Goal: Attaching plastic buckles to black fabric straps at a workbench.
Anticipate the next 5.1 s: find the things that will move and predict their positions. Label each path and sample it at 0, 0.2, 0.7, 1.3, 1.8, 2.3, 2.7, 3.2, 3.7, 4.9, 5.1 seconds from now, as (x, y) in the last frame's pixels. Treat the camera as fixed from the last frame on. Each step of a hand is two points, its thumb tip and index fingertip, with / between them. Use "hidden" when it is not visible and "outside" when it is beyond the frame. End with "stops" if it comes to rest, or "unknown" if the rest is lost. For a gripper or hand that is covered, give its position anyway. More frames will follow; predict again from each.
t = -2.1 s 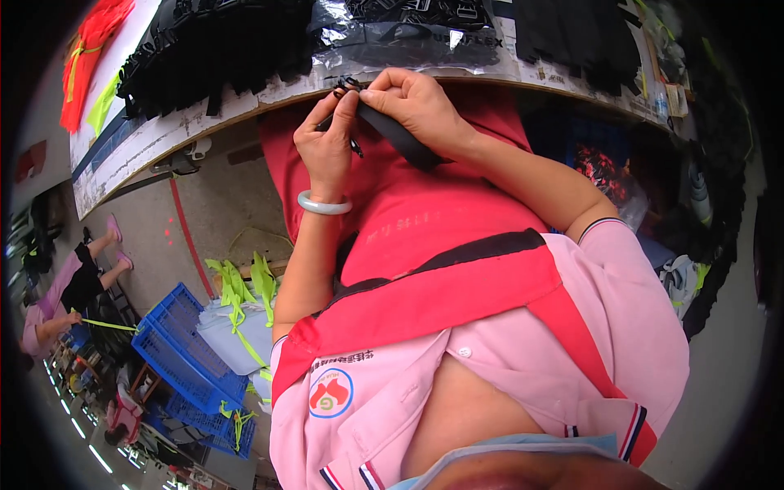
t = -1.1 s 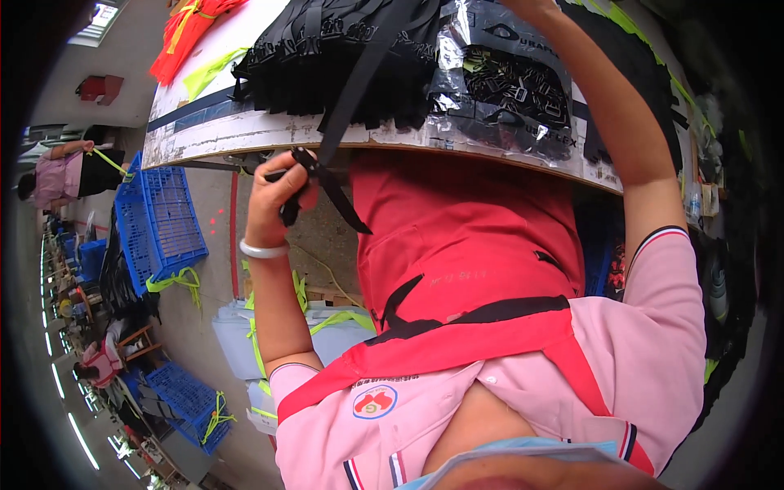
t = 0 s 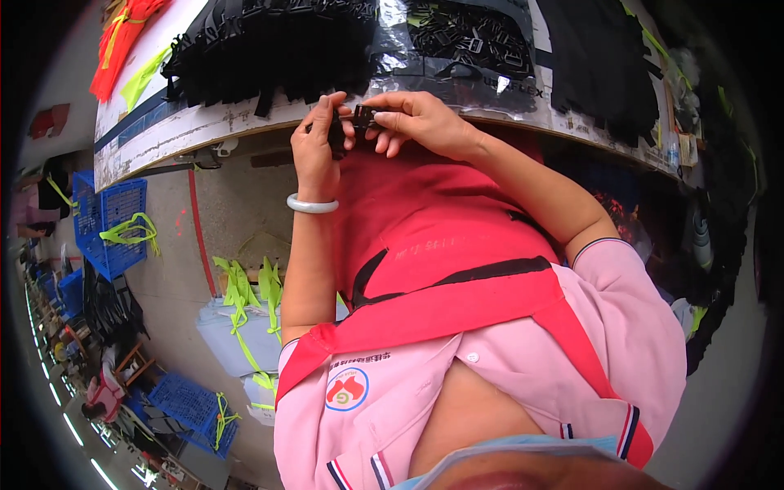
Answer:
black fabric strap: hidden hidden hidden (555, 55) (549, 48) (505, 91) (493, 93) (453, 179) (449, 180) (445, 173) (439, 173)
black plastic buckle: (364, 118) (393, 121) (404, 121) (452, 109) (455, 126) (459, 111) (437, 168) (393, 114) (409, 129) (377, 112) (390, 119)
handful of black plastic buckles: (336, 137) (377, 153) (396, 156) (435, 146) (437, 160) (441, 149) (412, 173) (379, 153) (388, 152) (354, 149) (370, 154)
left hand: (326, 101)/(347, 96) (393, 130)/(398, 110) (406, 125)/(412, 125) (452, 113)/(462, 120) (456, 132)/(462, 141) (457, 119)/(468, 124) (433, 175)/(434, 167) (392, 127)/(397, 125) (402, 135)/(398, 115) (377, 126)/(372, 117) (392, 131)/(391, 125)
right hand: (378, 115)/(360, 109) (414, 113)/(387, 105) (574, 93)/(573, 82) (540, 103)/(543, 93) (548, 103)/(550, 90) (499, 142)/(494, 136) (501, 108)/(483, 111) (439, 140)/(435, 147) (427, 119)/(414, 113) (414, 130)/(413, 140) (410, 113)/(404, 117)

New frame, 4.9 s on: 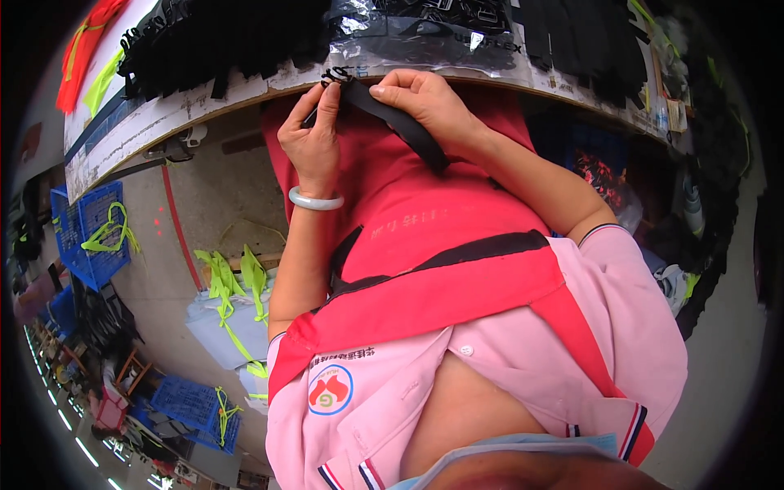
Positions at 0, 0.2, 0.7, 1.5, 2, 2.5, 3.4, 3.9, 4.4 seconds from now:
black fabric strap: (414, 135) (408, 136) (281, 133) (214, 50) hidden hidden hidden hidden hidden
black plastic buckle: (336, 77) (350, 83) (346, 93) (175, 135) (126, 54) hidden hidden hidden hidden
black fabric strap: hidden hidden hidden hidden hidden hidden (530, 13) (478, 21) (463, 68)
black plastic buckle: hidden hidden hidden hidden hidden (320, 100) (399, 101) (451, 68) (371, 142)
handful of black plastic buckles: (314, 119) (331, 122) (271, 139) (171, 183) (246, 148) (317, 126) (377, 144) (417, 113) hidden
left hand: (336, 91)/(331, 83) (353, 95)/(352, 90) (329, 107)/(343, 103) (168, 139)/(182, 130) (124, 64)/(124, 60) (300, 80)/(322, 70) (392, 115)/(397, 124) (434, 77)/(446, 78) (365, 144)/(363, 141)
right hand: (376, 91)/(377, 102) (371, 74)/(365, 79) (386, 128)/(395, 128) unknown

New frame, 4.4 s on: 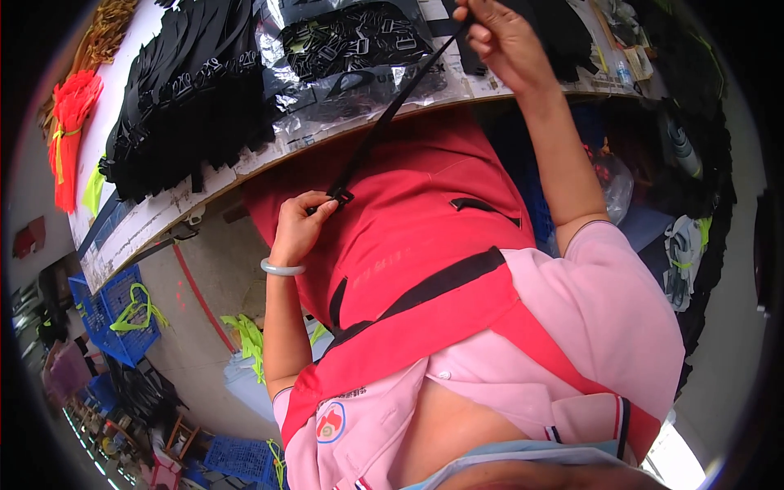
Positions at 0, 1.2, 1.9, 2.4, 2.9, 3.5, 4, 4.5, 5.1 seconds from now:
black fabric strap: (394, 108) (338, 157) (371, 180) (363, 187) (321, 214) (106, 117) hidden hidden hidden
black plastic buckle: (341, 196) (317, 156) (295, 147) (289, 154) (288, 173) (106, 157) hidden hidden hidden
black plastic buckle: hidden hidden hidden hidden hidden hidden (286, 200) (332, 168) hidden
left hand: (335, 200)/(333, 197) (303, 156)/(320, 152) (296, 157)/(300, 154) (290, 166)/(288, 159) (283, 186)/(283, 175) (109, 164)/(113, 155) (266, 169)/(266, 149) (332, 173)/(336, 167) (363, 163)/(367, 164)
right hand: (474, 6)/(451, 11) (327, 150)/(322, 147) (334, 153)/(341, 161) (321, 164)/(327, 168) (287, 163)/(297, 174) (118, 49)/(123, 44) (275, 180)/(277, 183) (456, 50)/(452, 38) (489, 57)/(486, 48)

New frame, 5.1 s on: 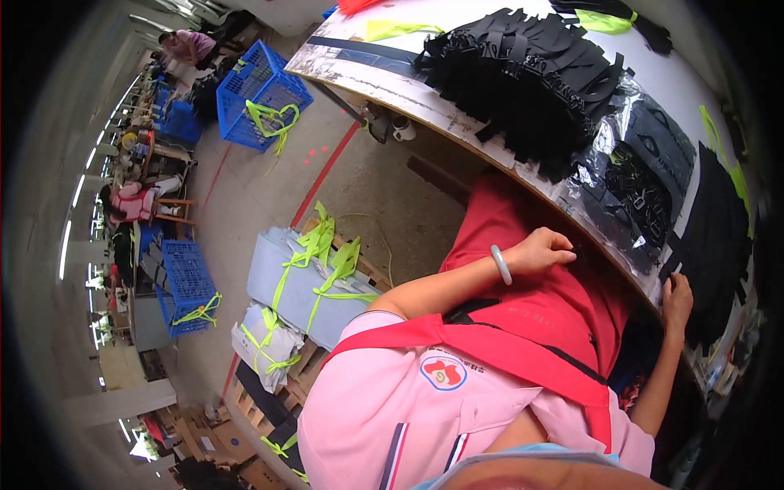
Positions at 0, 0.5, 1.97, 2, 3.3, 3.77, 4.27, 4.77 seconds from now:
black fabric strap: (671, 263) (679, 255) (634, 251) (630, 259) (555, 257) (552, 220) (580, 275) (569, 274)
black plastic buckle: hidden hidden (583, 280) (583, 282) (567, 208) (548, 219) (549, 199) (552, 206)
left hand: (572, 256)/(571, 259) (593, 257)/(591, 259) (580, 282)/(578, 277) (576, 281)/(575, 276) (554, 223)/(560, 214) (548, 210)/(553, 218) (549, 201)/(547, 209) (551, 212)/(550, 214)
right hand: (671, 281)/(676, 274) (687, 270)/(690, 263) (629, 264)/(621, 258) (639, 260)/(632, 255) (574, 223)/(565, 227) (560, 230)/(562, 222) (633, 206)/(629, 200) (567, 236)/(563, 243)

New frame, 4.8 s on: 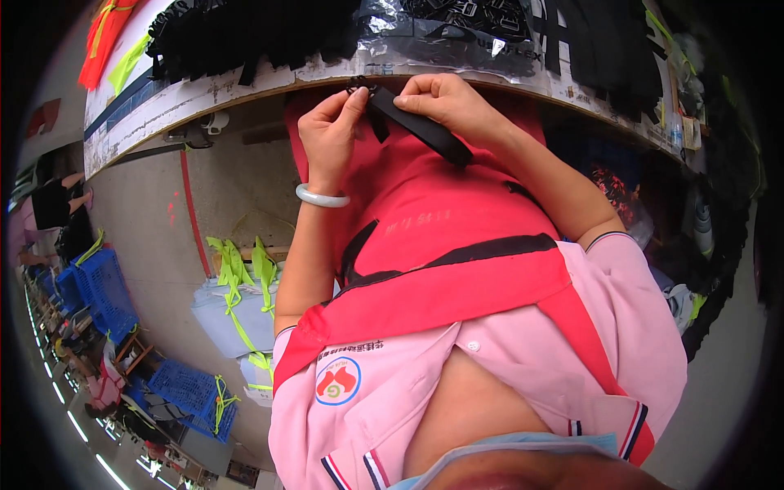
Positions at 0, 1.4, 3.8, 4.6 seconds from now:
black fabric strap: hidden hidden (526, 22) (480, 74)
black plastic buckle: hidden hidden (442, 96) (396, 144)
left hand: (363, 92)/(366, 95) (183, 27)/(181, 18) (441, 108)/(443, 102) (391, 152)/(389, 145)
right hand: (399, 102)/(402, 112) (302, 4)/(301, 7) (527, 57)/(527, 60) (589, 6)/outside

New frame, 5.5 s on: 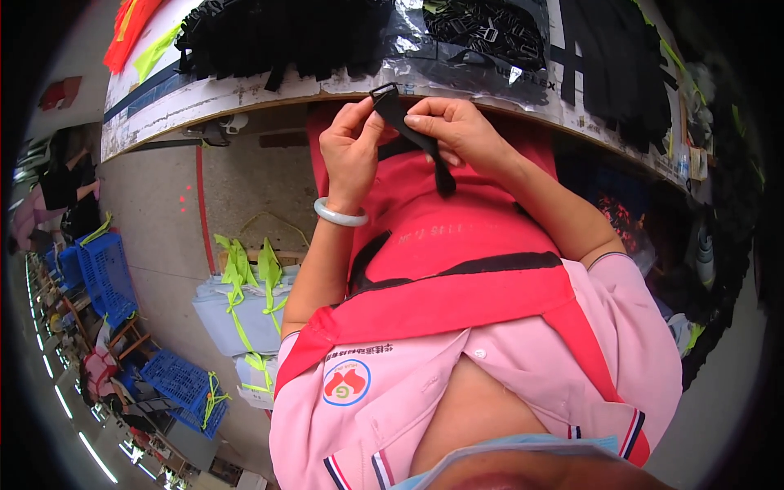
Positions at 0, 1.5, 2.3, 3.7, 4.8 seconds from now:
black fabric strap: (435, 159) (469, 147) (340, 187) hidden hidden
black plastic buckle: (385, 93) (367, 100) (365, 107) hidden hidden
left hand: (380, 110)/(382, 96) (368, 107)/(372, 108) (349, 119)/(362, 112) (414, 18)/(410, 9) outside
right hand: (414, 117)/(409, 129) (491, 61)/(489, 65) (396, 125)/(400, 130) (416, 118)/(405, 121) (471, 85)/(464, 66)

